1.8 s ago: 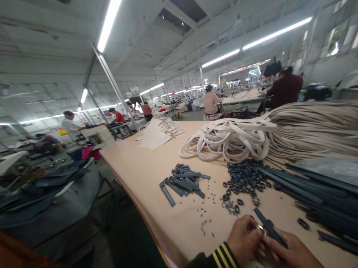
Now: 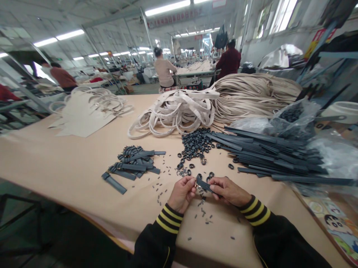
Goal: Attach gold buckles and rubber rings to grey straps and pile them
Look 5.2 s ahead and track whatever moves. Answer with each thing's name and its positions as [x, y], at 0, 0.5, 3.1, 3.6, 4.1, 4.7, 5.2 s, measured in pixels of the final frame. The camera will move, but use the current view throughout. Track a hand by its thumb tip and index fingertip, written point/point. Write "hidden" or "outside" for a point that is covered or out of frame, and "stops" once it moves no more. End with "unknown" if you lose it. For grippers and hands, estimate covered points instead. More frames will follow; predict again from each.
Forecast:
grey strap: [205, 185] [198, 187] hidden hidden [207, 209] [209, 196] [222, 196]
gold buckle: [196, 184] [205, 190] hidden hidden hidden [199, 193] [197, 192]
left hand: [196, 180]/[194, 180] [207, 189]/[201, 186] unknown

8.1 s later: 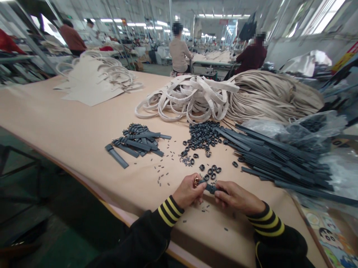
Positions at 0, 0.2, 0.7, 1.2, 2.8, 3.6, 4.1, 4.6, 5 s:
grey strap: [317, 194] [317, 194] [317, 194] [317, 194] [317, 194] [317, 194] [315, 187] [223, 171] [208, 170]
right hand: [216, 193]/[218, 201] [214, 193]/[216, 201] [211, 192]/[213, 199] [210, 189]/[211, 196] [207, 187]/[205, 196] [276, 176]/[271, 171] [291, 186]/[290, 181] [233, 177]/[233, 180] [211, 176]/[210, 177]

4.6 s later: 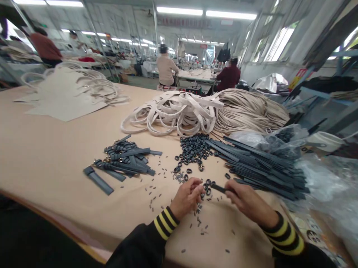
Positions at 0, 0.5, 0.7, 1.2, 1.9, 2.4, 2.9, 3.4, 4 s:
grey strap: [223, 190] [208, 189] [210, 188] [212, 188] [210, 193] [222, 225] [221, 214] [208, 200] [210, 200]
left hand: [202, 185]/[202, 186] [194, 179]/[192, 190] [192, 178]/[191, 186] [193, 179]/[192, 182] [194, 179]/[192, 189] [197, 181]/[194, 190] [195, 187]/[197, 187] [199, 199]/[200, 201] [201, 199]/[197, 199]
right hand: [230, 192]/[229, 195] [208, 192]/[206, 194] [207, 197]/[204, 191] [207, 195]/[204, 190] [204, 193]/[203, 196] [203, 200]/[201, 203] [201, 196]/[202, 203] [203, 201]/[204, 210] [203, 202]/[202, 207]

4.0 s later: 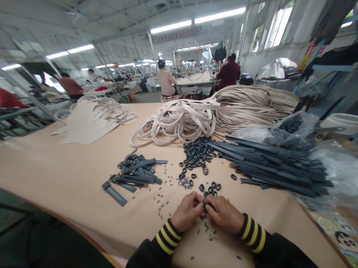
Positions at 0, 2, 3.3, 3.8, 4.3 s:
grey strap: [205, 204] [211, 202] [229, 192] [226, 190] [226, 183]
dark rubber ring: [205, 202] [211, 195] [221, 176] hidden hidden
left hand: [206, 203]/[202, 204] [209, 196]/[206, 195] [207, 172]/[209, 173] [204, 172]/[205, 173] [211, 182]/[210, 180]
right hand: [208, 206]/[208, 212] [207, 199]/[208, 209] [222, 177]/[222, 183] [218, 181]/[219, 185] [215, 182]/[216, 185]

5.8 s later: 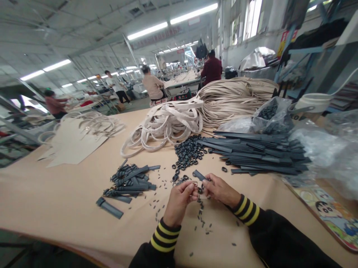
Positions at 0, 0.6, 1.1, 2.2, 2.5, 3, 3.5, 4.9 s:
grey strap: [202, 179] [198, 193] [192, 189] [192, 193] [190, 193] [194, 196] [195, 207] [202, 207]
gold buckle: [195, 184] [187, 185] [199, 192] [200, 198] [199, 198] [201, 194] [200, 198] [193, 202]
left hand: [195, 185]/[198, 184] [186, 183]/[188, 181] [199, 189]/[195, 191] [198, 195]/[198, 198] [199, 194]/[198, 195] [197, 198]/[198, 198] [197, 204]/[199, 206] [196, 201]/[195, 207]
right hand: [203, 182]/[204, 186] [202, 193]/[200, 195] [200, 192]/[202, 191] [203, 197]/[203, 198] [202, 196]/[202, 195] [198, 195]/[204, 190] [199, 208]/[200, 198] [202, 216]/[203, 221]

